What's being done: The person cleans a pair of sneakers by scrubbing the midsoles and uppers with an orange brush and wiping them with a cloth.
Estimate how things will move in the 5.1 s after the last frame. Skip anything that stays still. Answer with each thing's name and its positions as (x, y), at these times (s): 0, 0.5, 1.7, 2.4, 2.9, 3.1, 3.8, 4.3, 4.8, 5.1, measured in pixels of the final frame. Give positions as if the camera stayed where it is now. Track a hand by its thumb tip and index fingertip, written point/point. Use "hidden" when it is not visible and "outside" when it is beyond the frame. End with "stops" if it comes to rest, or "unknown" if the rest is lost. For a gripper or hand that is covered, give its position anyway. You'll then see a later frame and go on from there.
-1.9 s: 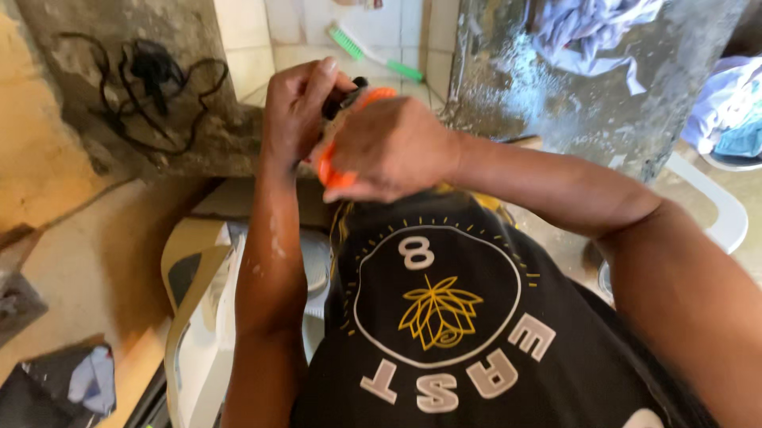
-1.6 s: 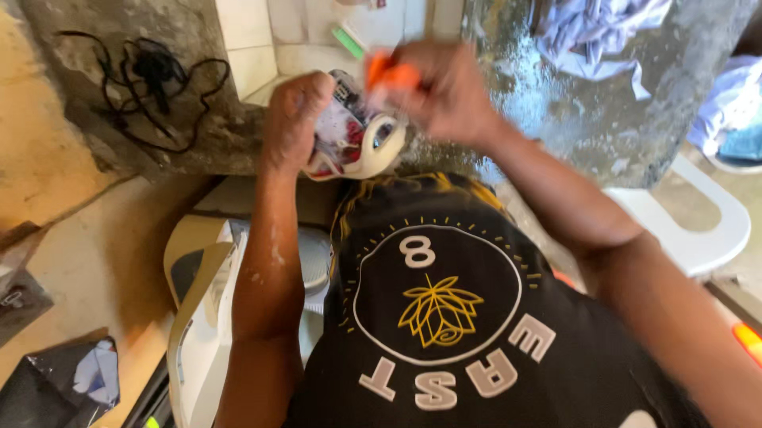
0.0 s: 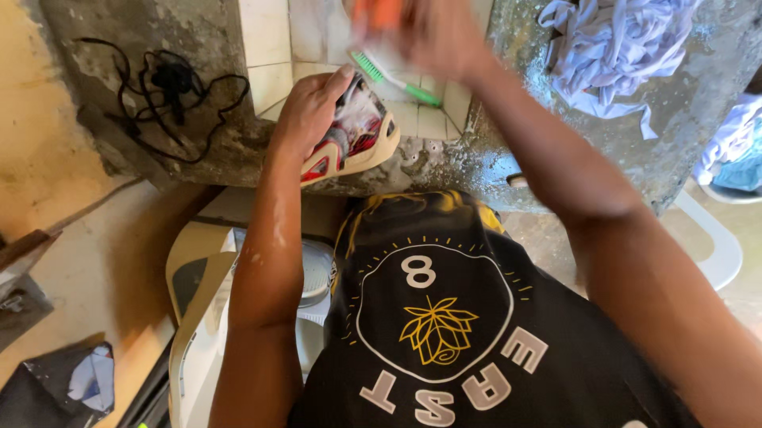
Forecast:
red, black and cream sneaker: (351, 133) (352, 158) (349, 128) (369, 164) (390, 165) (376, 158) (335, 145) (324, 176) (323, 147) (310, 173)
orange scrub brush: hidden (381, 134) (371, 174) (364, 161) (382, 138) (427, 115) (341, 188) (380, 136) (305, 197) (365, 154)
left hand: (344, 71)/(345, 104) (374, 82)/(374, 99) (317, 109)/(326, 137) (319, 104)/(339, 121) (349, 105)/(365, 129) (336, 108)/(344, 131) (291, 131)/(303, 134) (261, 151)/(276, 153) (249, 143)/(268, 151) (240, 145)/(263, 142)

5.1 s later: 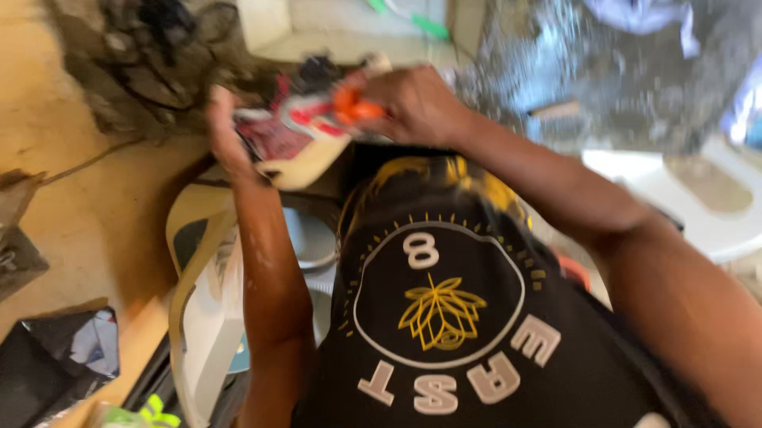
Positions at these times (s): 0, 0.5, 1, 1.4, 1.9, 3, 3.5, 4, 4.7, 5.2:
red, black and cream sneaker: (300, 131) (296, 124) (313, 138) (322, 137) (296, 123) (303, 107) (306, 78) (283, 53) (286, 32) (274, 58)
orange scrub brush: (355, 105) (385, 57) (373, 100) (374, 80) (355, 74) (356, 80) (303, 124) (313, 113) (341, 58) (478, 55)
left hand: (220, 98)/(247, 96) (214, 106)/(234, 101) (228, 105)/(246, 121) (239, 105)/(251, 124) (216, 95)/(236, 97) (223, 79)/(245, 86) (213, 70)/(237, 79) (210, 19)/(247, 21) outside/(261, 27) (165, 20)/(202, 26)
right hand: (345, 144)/(345, 126) (381, 84)/(389, 59) (357, 126)/(346, 102) (354, 108)/(349, 84) (360, 104)/(354, 86) (328, 117)/(322, 92) (326, 134)/(324, 111) (341, 122)/(337, 105) (355, 94)/(357, 69) (467, 70)/(491, 39)

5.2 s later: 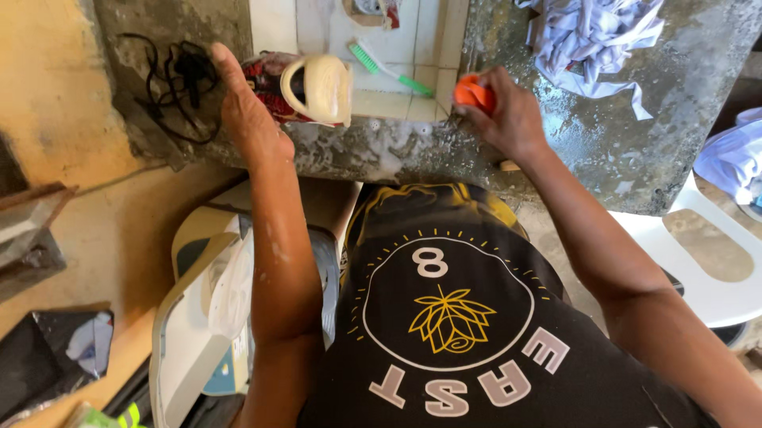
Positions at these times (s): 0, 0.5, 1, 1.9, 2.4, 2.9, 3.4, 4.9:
red, black and cream sneaker: (300, 89) (299, 130) (316, 123) (334, 126) (338, 124) (345, 125) (344, 125) (394, 104)
orange scrub brush: (474, 94) (501, 119) (522, 105) (522, 105) (522, 105) (522, 105) (522, 105) (472, 67)
small wooden-handled tool: (510, 165) hidden hidden (395, 145) (402, 136) (422, 124) (420, 123) hidden
left hand: (216, 52)/(245, 63) (198, 85)/(230, 83) (228, 84)/(257, 77) (288, 90)/(283, 84) (295, 88)/(289, 80) (301, 88)/(292, 73) (297, 87)/(292, 74) (353, 70)/(361, 81)
right hand: (465, 108)/(486, 82) (456, 121)/(474, 96) (505, 171)/(506, 157) (380, 154)/(366, 131) (393, 145)/(376, 124) (411, 134)/(398, 112) (413, 133)/(399, 109) (452, 98)/(471, 89)

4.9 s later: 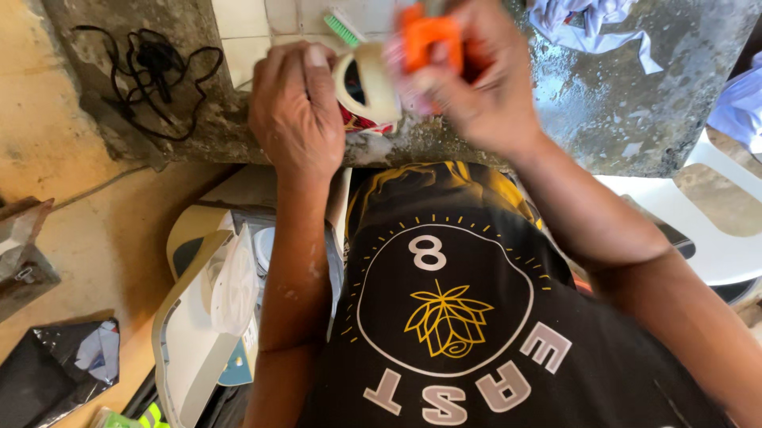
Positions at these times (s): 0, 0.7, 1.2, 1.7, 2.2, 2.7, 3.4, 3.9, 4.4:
red, black and cream sneaker: (363, 89) (344, 104) (332, 111) (335, 121) (356, 163) (334, 106) (341, 110) (336, 71) (337, 79)
orange scrub brush: (429, 50) (555, 61) stops
small red and white cloth scrap: hidden outside outside outside hidden hidden outside (426, 33) (420, 57)
left hand: (311, 56)/(326, 66) (366, 146)/(302, 88) (350, 148)/(292, 106) (361, 155)/(302, 109) (372, 196)/(317, 150) (350, 140)/(283, 93) (361, 138)/(302, 77) (362, 110)/(312, 26) (365, 116)/(319, 37)
right hand: (425, 78)/(447, 66) (534, 74)/(551, 64) outside (526, 20)/(531, 14) outside outside outside (442, 15)/(452, 16) (426, 50)/(414, 43)

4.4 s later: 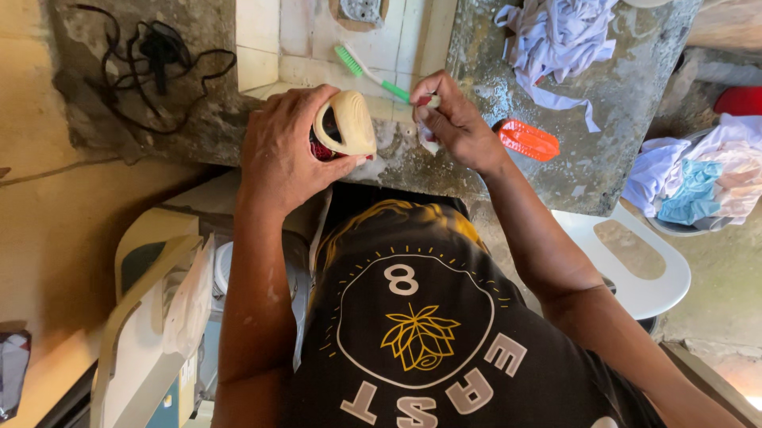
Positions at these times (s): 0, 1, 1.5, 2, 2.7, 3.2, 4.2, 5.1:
red, black and cream sneaker: (343, 126) (340, 120) (354, 125) (364, 126) (361, 118) (365, 130) (379, 132) (363, 140)
small red and white cloth scrap: (427, 122) (385, 130) (398, 115) (400, 104) (404, 124) (398, 92) (405, 63) (404, 108)
left hand: (362, 161)/(333, 90) (363, 150)/(325, 78) (372, 159)/(343, 87) (377, 158)/(354, 86) (372, 152)/(351, 71) (377, 161)/(357, 90) (391, 168)/(370, 101) (377, 174)/(355, 103)
right hand: (418, 113)/(409, 106) (370, 135)/(363, 122) (381, 129)/(374, 110) (382, 118)/(380, 104) (370, 122)/(380, 115) (372, 95)/(373, 92) (389, 72)/(397, 77) (395, 108)/(399, 106)

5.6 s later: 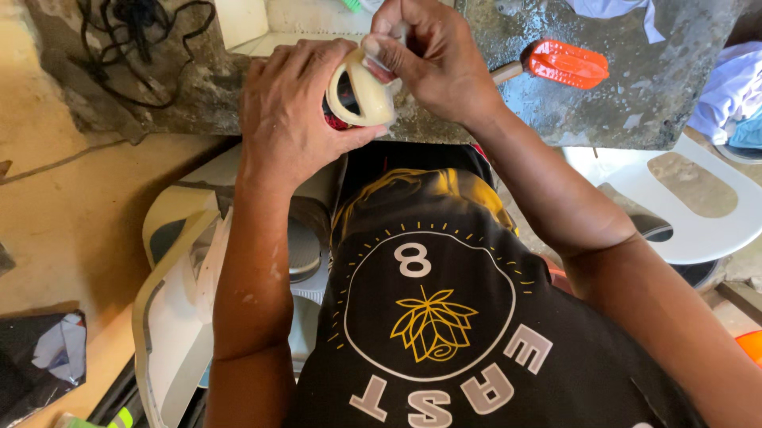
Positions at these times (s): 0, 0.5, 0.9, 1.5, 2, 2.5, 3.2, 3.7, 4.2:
red, black and cream sneaker: (360, 93) (359, 89) (361, 93) (355, 80) (344, 57) (332, 46) (348, 56) (379, 92) (381, 88)
small red and white cloth scrap: (379, 59) (387, 62) (376, 64) (380, 80) (383, 70) (365, 48) (369, 41) (388, 36) (407, 110)
left hand: (376, 130)/(345, 45) (381, 124)/(347, 44) (382, 126)/(351, 49) (382, 127)/(350, 43) (366, 103)/(335, 13) (363, 93)/(325, 12) (375, 97)/(334, 14) (395, 121)/(360, 42) (402, 129)/(361, 43)
right hand: (365, 39)/(378, 48) (383, 34)/(391, 42) (374, 57)/(387, 48) (376, 57)/(378, 65) (367, 61)/(373, 55) (364, 62)/(374, 45) (360, 50)/(367, 42) (384, 54)/(390, 54) (409, 80)/(407, 85)

